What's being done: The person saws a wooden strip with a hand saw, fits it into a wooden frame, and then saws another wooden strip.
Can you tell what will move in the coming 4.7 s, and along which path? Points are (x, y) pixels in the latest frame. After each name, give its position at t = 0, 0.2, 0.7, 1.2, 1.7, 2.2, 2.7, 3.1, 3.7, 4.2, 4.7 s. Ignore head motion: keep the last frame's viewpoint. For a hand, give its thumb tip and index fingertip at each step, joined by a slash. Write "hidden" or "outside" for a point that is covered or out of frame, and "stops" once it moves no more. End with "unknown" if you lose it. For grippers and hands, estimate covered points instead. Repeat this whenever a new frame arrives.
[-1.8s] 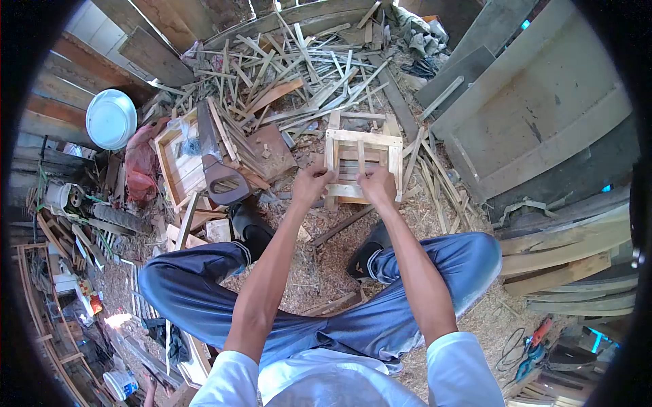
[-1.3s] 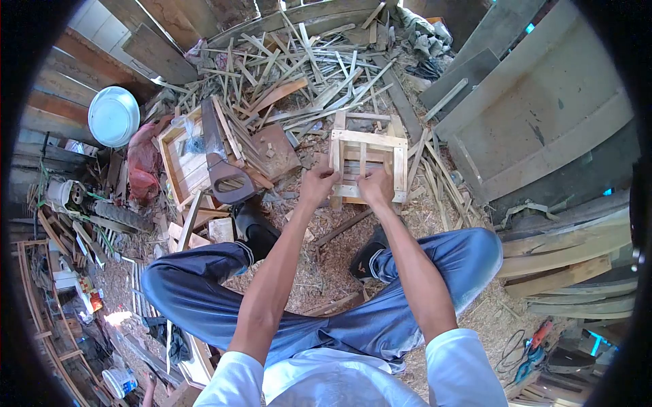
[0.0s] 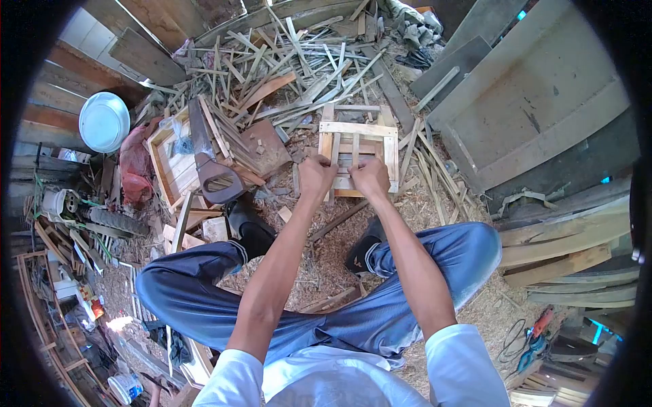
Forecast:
right hand: (351, 166)/(356, 166) (352, 166)/(358, 166) (349, 166)/(356, 166) (351, 168)/(357, 170) (351, 168)/(355, 168) (352, 167)/(354, 166) (348, 165)/(355, 167) (355, 159)/(362, 158) (336, 171)/(340, 172) (334, 171)/(337, 173) (335, 176)/(335, 171)

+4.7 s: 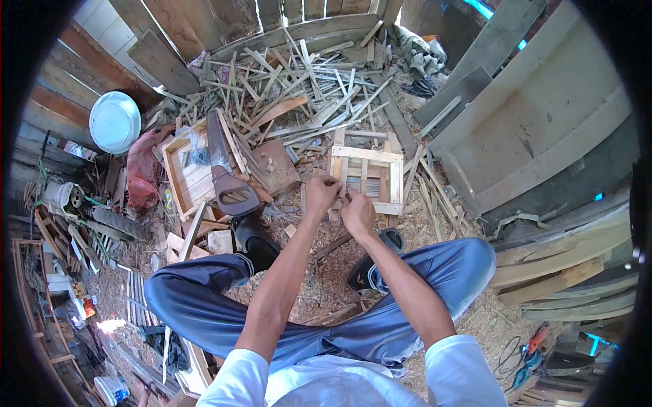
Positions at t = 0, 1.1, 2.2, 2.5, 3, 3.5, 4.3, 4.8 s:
long wooden strip: (189, 241) (179, 287) (151, 265) (155, 256) (215, 198) (247, 142) (251, 149) (253, 153)
left hand: (341, 183)/(338, 181) (200, 238)/(194, 231) (213, 232)/(209, 223) (231, 239)/(224, 222) (293, 193)/(296, 169) (301, 151)/(309, 136) (308, 157)/(312, 144) (334, 161)/(335, 151)
right hand: (345, 197)/(345, 193) (252, 241)/(245, 231) (254, 212)/(247, 199) (288, 220)/(287, 212) (381, 172)/(380, 164) (376, 151)/(376, 148) (372, 160)/(370, 157) (371, 159)/(369, 157)

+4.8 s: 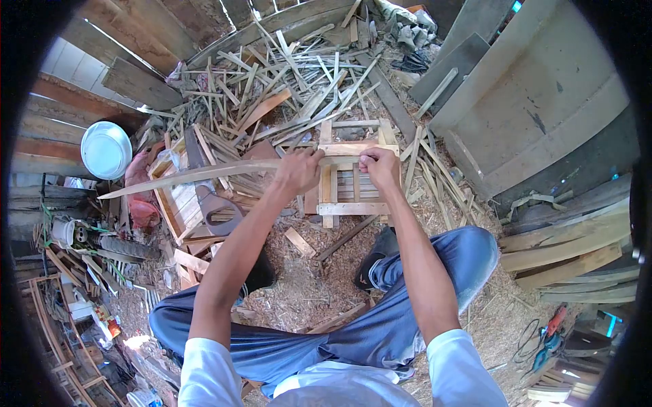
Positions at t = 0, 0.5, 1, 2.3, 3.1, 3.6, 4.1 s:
hand saw: (205, 189) (205, 189) (205, 189) (196, 190) (190, 252) (205, 248) (199, 257)
long wooden strip: (230, 169) (229, 171) (227, 169) (179, 299) (184, 303) (182, 307) (181, 320)
left hand: (318, 162)/(319, 151) (332, 159)/(315, 155) (331, 153)/(310, 152) (175, 232)/(186, 238) (184, 238)/(197, 252) (183, 241)/(189, 250) (185, 239)/(189, 242)
right hand: (361, 154)/(359, 152) (356, 154)/(354, 153) (359, 149)/(354, 145) (216, 231)/(212, 215) (207, 277)/(218, 266) (222, 269)/(236, 260) (214, 276)/(233, 273)

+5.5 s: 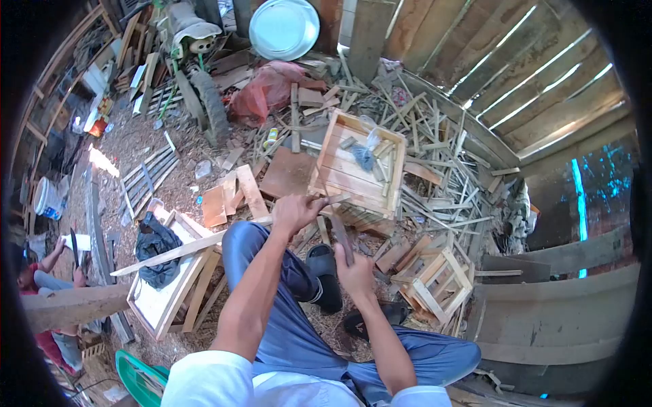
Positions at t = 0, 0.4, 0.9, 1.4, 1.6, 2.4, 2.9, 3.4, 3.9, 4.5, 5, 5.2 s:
hand saw: (332, 211) (344, 248) (339, 227) (340, 230) (337, 222) (329, 204) (333, 213) (333, 216) (335, 219) (349, 267) (349, 267) (334, 215)
long wooden strip: (224, 236) (223, 236) (224, 238) (224, 237) (223, 237) (223, 234) (222, 234) (223, 236) (240, 227) (230, 230) (231, 230) (237, 227)
right hand: (340, 244)/(345, 256) (349, 278)/(351, 288) (345, 260)/(349, 269) (347, 262)/(349, 270) (347, 266)/(350, 269) (338, 240)/(343, 250) (336, 251)/(340, 256) (340, 260)/(342, 266) (341, 258)/(343, 260) (351, 296)/(352, 296) (357, 301)/(356, 311) (339, 248)/(343, 255)

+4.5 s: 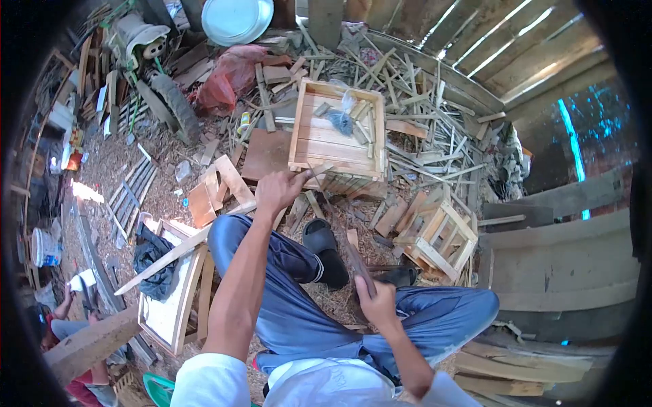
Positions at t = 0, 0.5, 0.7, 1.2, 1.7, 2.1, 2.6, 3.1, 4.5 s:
hand saw: (345, 238) (346, 239) (320, 186) (318, 184) (323, 195) (324, 199) (335, 207) (331, 198) (342, 228)
long wooden strip: (217, 226) (218, 225) (223, 221) (219, 225) (217, 226) (205, 233) (209, 242) (201, 246) (209, 232)
right hand: (353, 269)/(355, 269) (361, 273)/(362, 283) (331, 220)/(337, 227) (332, 224)/(337, 232) (337, 231)/(341, 243) (337, 230)/(344, 239) (343, 230)/(349, 238) (342, 225)/(349, 236) (356, 264)/(361, 275)

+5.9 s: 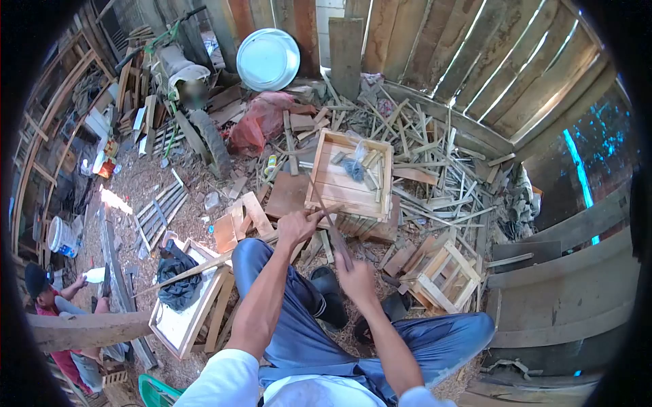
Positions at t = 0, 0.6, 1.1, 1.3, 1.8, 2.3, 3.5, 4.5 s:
hand saw: (329, 223) (334, 226) (355, 270) (355, 263) (352, 249) (340, 235) (331, 230) (332, 231)
right hand: (339, 254)/(345, 265) (343, 254)/(348, 264) (365, 296)/(371, 307) (365, 289)/(372, 301) (373, 294)/(376, 295) (357, 273)/(358, 278) (345, 259)/(348, 270) (342, 257)/(348, 271)

